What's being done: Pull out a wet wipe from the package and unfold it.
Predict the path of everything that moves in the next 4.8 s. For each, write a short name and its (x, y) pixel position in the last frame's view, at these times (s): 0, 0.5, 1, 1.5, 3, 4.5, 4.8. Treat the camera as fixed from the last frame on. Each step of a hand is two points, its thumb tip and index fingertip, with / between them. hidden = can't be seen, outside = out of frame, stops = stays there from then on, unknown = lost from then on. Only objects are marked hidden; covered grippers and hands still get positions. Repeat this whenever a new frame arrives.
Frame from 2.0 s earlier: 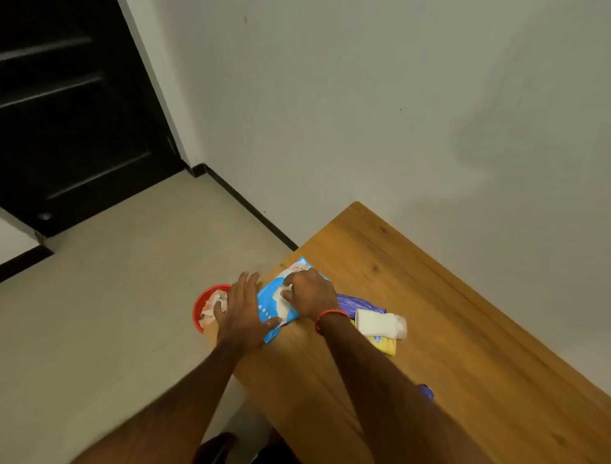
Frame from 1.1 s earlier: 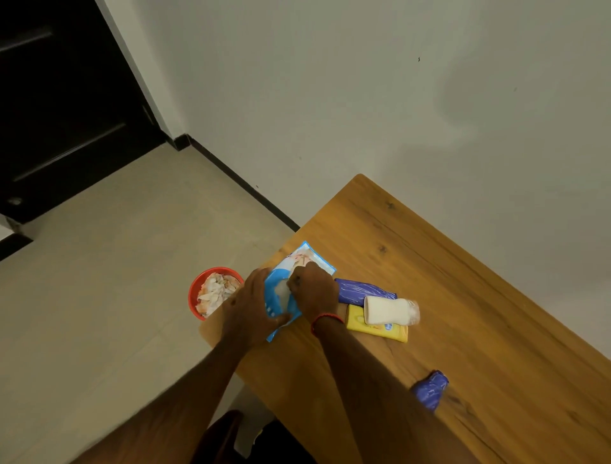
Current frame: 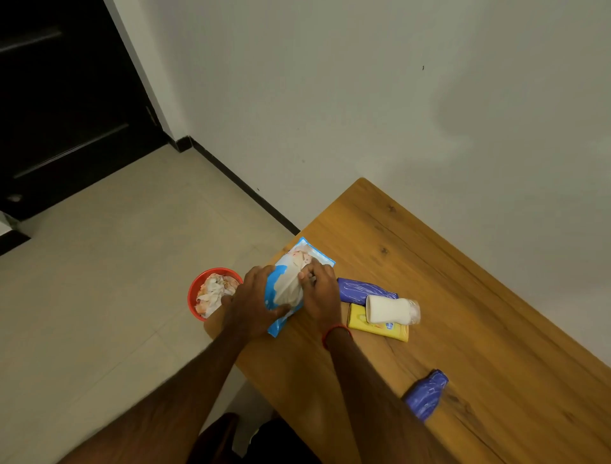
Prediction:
blue wet wipe package: (288, 283) (294, 299) (300, 293) stops
white wet wipe: (295, 282) (323, 272) (391, 275) (446, 285) (495, 313) (496, 330) (481, 324)
yellowish wet wipe: (287, 287) (319, 279) (393, 303) (446, 313) (489, 316) (503, 349) (455, 310)
left hand: (297, 304)/(272, 269) (310, 304)/(285, 260) (374, 259)/(377, 251) (423, 268)/(424, 282) (422, 287)/(425, 278) (482, 310)/(484, 307) (421, 276)/(425, 282)
right hand: (303, 271)/(303, 270) (341, 256)/(340, 259) (410, 254)/(408, 251) (463, 283)/(450, 271) (542, 320)/(538, 316) (511, 310)/(520, 305) (493, 308)/(507, 302)

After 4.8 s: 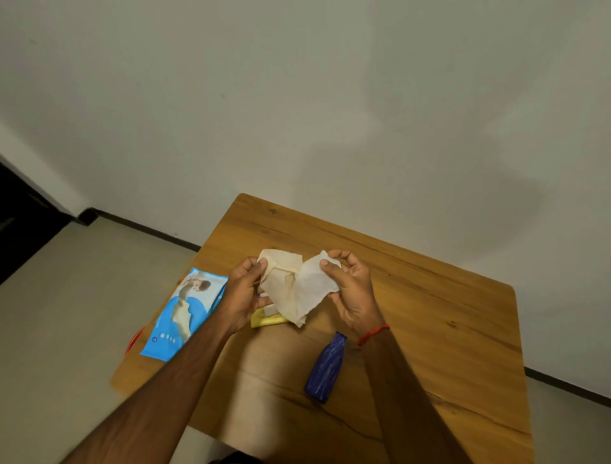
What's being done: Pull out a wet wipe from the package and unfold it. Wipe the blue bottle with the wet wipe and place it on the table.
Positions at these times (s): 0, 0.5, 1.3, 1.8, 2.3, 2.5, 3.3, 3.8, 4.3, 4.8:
blue wet wipe package: (183, 314) (183, 314) (191, 310) (199, 313) (201, 298) (166, 315) (211, 292) stops
white wet wipe: (315, 282) (298, 299) (292, 299) (304, 298) (303, 303) (305, 298) (331, 295) (354, 322) (356, 334) (348, 345)
yellowish wet wipe: (280, 279) (195, 296) (177, 306) (192, 304) (192, 306) stops
left hand: (266, 262)/(271, 266) (170, 281)/(173, 279) (208, 322)/(187, 317) (194, 318)/(198, 305) (205, 297)/(197, 287) (230, 282)/(223, 276) (328, 290)/(331, 278) (341, 304)/(345, 303) (344, 321)/(348, 318) (345, 332)/(347, 325)
right hand: (319, 266)/(328, 257) (297, 258)/(302, 252) (289, 262)/(292, 264) (303, 267)/(302, 267) (300, 279)/(301, 274) (298, 295)/(304, 272) (321, 301)/(339, 259) (361, 311)/(364, 298) (361, 328)/(358, 318) (345, 339)/(347, 334)

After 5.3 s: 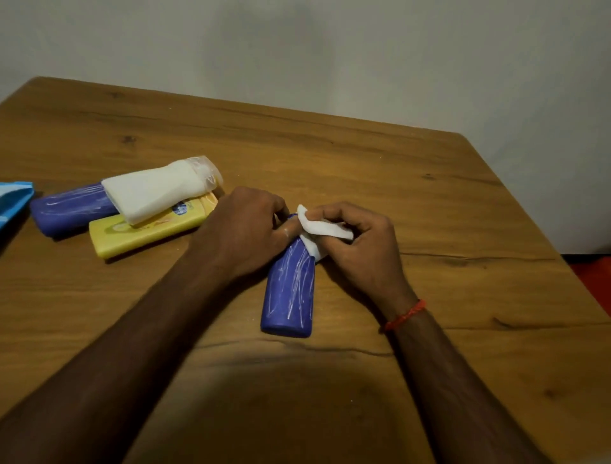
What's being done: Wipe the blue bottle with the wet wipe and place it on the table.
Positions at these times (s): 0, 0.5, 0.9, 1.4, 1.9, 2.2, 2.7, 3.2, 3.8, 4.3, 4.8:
white wet wipe: (318, 232) (316, 215) (307, 195) (259, 235) (269, 236) (314, 175) (260, 286) (296, 204) (262, 256) (292, 206) (303, 191)
blue bottle: (290, 282) (290, 277) (279, 265) (264, 253) (262, 243) (281, 262) (252, 236) (266, 259) (260, 245) (276, 270) (281, 266)
left hand: (306, 211)/(293, 213) (289, 211)/(302, 206) (284, 193)/(293, 175) (270, 180)/(282, 168) (266, 169)/(283, 158) (287, 186)/(300, 167) (257, 166)/(258, 142) (283, 184)/(289, 145) (259, 174)/(259, 135) (285, 188)/(284, 146) (276, 178)/(302, 164)
right hand: (314, 226)/(309, 214) (317, 215)/(311, 201) (309, 210)/(311, 173) (271, 249)/(259, 231) (280, 253)/(272, 231) (323, 195)/(328, 163) (266, 294)/(253, 277) (301, 215)/(304, 192) (275, 269)/(265, 253) (304, 216)/(301, 193) (310, 209)/(315, 180)

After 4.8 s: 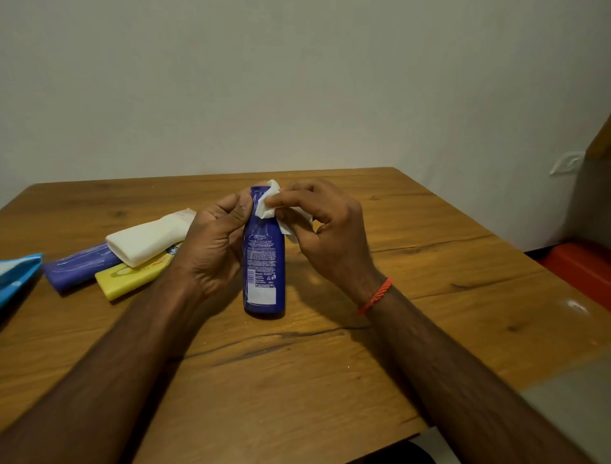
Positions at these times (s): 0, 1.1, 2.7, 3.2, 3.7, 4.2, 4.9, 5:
white wet wipe: (270, 203) (280, 217) (260, 261) (272, 297) (318, 190) (277, 199) (280, 208) (291, 206)
blue bottle: (264, 255) (257, 253) hidden (254, 236) (262, 207) (248, 217) (257, 219) (265, 217)
right hand: (278, 215)/(277, 193) (283, 208)/(283, 194) (261, 251)/(249, 237) (265, 283)/(253, 272) (331, 169)/(335, 146) (282, 213)/(278, 196) (283, 205)/(279, 191) (290, 196)/(286, 184)

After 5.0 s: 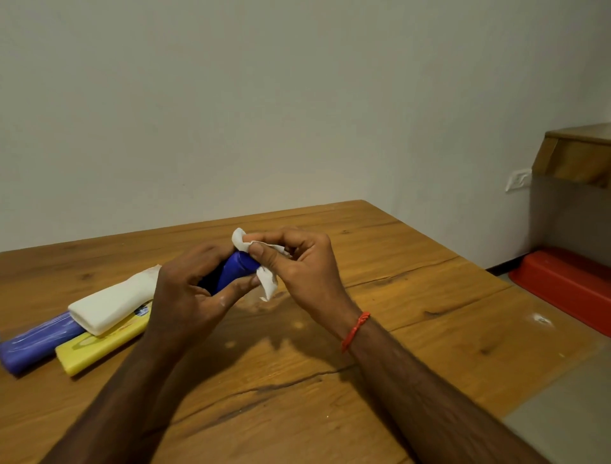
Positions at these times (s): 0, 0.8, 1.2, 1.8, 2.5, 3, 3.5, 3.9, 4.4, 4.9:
white wet wipe: (256, 256) (274, 247) (259, 244) (248, 257) (239, 259) (260, 249) (225, 275) (200, 279) (218, 279) (234, 257)
blue bottle: (230, 271) (219, 295) (218, 307) (235, 302) (241, 310) (247, 313) (228, 294) (215, 287) (205, 283) (217, 286)
left hand: (257, 278)/(248, 244) (243, 256)/(232, 243) (225, 264)/(229, 246) (266, 278)/(242, 241) (270, 289)/(258, 247) (246, 262)/(273, 264) (157, 237)/(241, 240) (143, 237)/(235, 244) (154, 235)/(219, 230) (160, 237)/(233, 234)
right hand: (254, 247)/(249, 236) (278, 226)/(274, 217) (263, 247)/(266, 224) (244, 255)/(249, 236) (242, 257)/(236, 233) (259, 239)/(262, 231) (235, 276)/(220, 251) (219, 307)/(192, 282) (231, 287)/(215, 262) (239, 269)/(230, 241)

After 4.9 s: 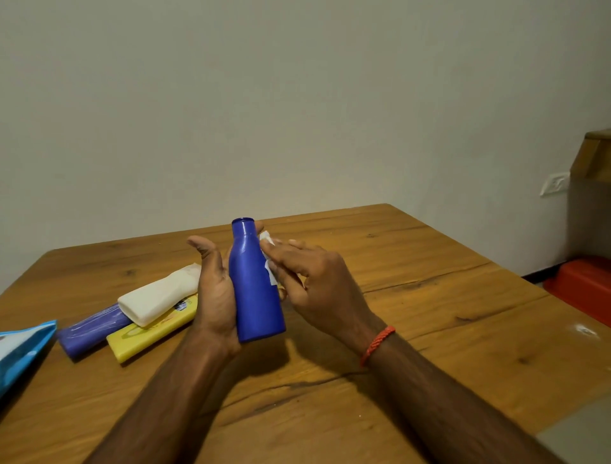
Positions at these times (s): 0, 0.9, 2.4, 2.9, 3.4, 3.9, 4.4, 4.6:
white wet wipe: (269, 256) (315, 238) (282, 245) (247, 318) (284, 259) (291, 254) (302, 269) (307, 294)
blue bottle: (253, 283) (269, 288) (274, 291) (228, 280) (228, 284) (230, 275) (248, 275) (248, 273)
left hand: (204, 236)/(267, 234) (238, 235)/(287, 245) (258, 243)/(282, 247) (203, 236)/(244, 246) (201, 250)/(236, 251) (207, 241)/(227, 244) (266, 247)/(236, 228) (264, 247)/(235, 228)
right hand: (274, 267)/(265, 241) (313, 236)/(315, 212) (285, 252)/(283, 230) (255, 327)/(241, 311) (286, 275)/(284, 268) (289, 273)/(289, 262) (301, 244)/(292, 243) (285, 251)/(293, 268)

